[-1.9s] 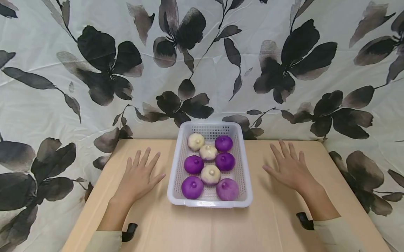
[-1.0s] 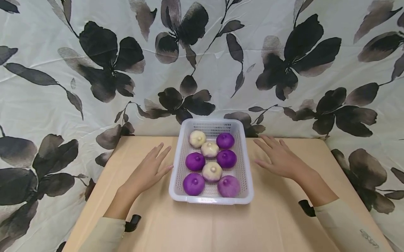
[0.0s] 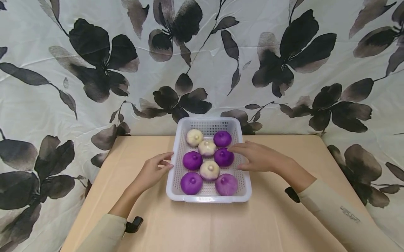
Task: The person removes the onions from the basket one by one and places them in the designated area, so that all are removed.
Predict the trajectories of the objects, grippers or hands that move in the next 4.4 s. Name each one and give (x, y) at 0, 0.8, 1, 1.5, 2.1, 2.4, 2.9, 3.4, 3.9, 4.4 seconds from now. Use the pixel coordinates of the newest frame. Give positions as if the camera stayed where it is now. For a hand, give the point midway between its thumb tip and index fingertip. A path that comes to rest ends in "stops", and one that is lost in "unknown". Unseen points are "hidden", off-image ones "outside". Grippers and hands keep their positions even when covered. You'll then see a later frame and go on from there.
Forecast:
light purple onion: (226, 185) (226, 185) (226, 185) (226, 185) (226, 186) (225, 186) (227, 185) (226, 173) (239, 154) (258, 135)
right hand: (232, 160) (223, 177) (222, 180) (223, 183) (223, 187) (222, 189) (222, 189) (224, 176) (235, 155) (256, 134)

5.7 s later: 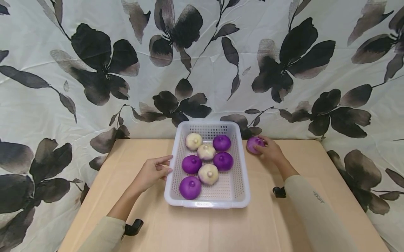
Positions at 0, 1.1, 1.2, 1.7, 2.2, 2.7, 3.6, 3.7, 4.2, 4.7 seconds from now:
right hand: (257, 141) (256, 141) (256, 141) (256, 141) (262, 134) (250, 131) (207, 150) (202, 154) (189, 176) (187, 185)

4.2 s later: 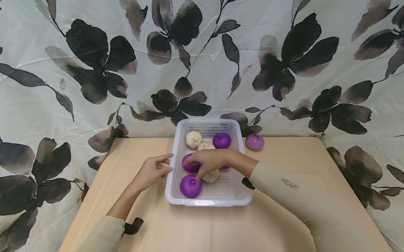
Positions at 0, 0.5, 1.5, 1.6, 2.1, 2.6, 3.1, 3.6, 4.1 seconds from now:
dark purple onion: (191, 186) (191, 186) (189, 188) (189, 188) (189, 188) (188, 187) (197, 179) (214, 170) (241, 154)
right hand: (189, 175) (187, 184) (187, 191) (187, 192) (187, 193) (185, 191) (195, 184) (211, 173) (238, 155)

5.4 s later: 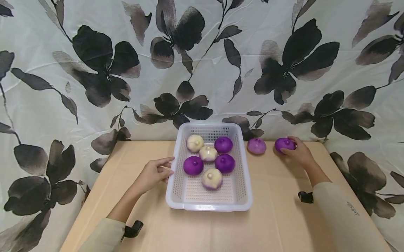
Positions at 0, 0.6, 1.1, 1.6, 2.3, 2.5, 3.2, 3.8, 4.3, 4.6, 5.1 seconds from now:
right hand: (285, 142) (285, 144) (285, 143) (284, 144) (290, 139) (289, 136) (255, 141) (217, 154) (207, 168) (208, 173) (208, 176)

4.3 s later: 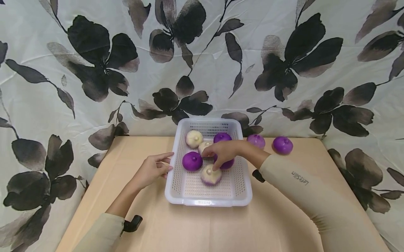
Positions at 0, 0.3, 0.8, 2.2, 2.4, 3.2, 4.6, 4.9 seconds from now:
white onion with purple base: (211, 175) (211, 175) (211, 175) (210, 178) (210, 176) (227, 159) (309, 133) (312, 139)
right hand: (207, 165) (207, 170) (207, 172) (206, 180) (206, 179) (224, 161) (312, 128) (318, 135)

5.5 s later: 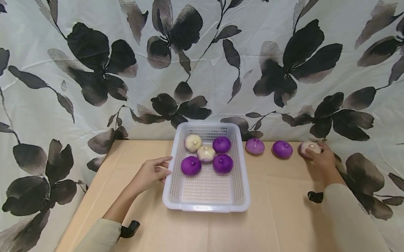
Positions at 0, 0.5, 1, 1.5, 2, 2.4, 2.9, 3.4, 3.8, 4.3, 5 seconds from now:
right hand: (317, 145) (316, 146) (316, 146) (318, 147) (324, 149) (315, 138) (287, 132) (253, 137) (225, 145) (196, 161) (186, 167)

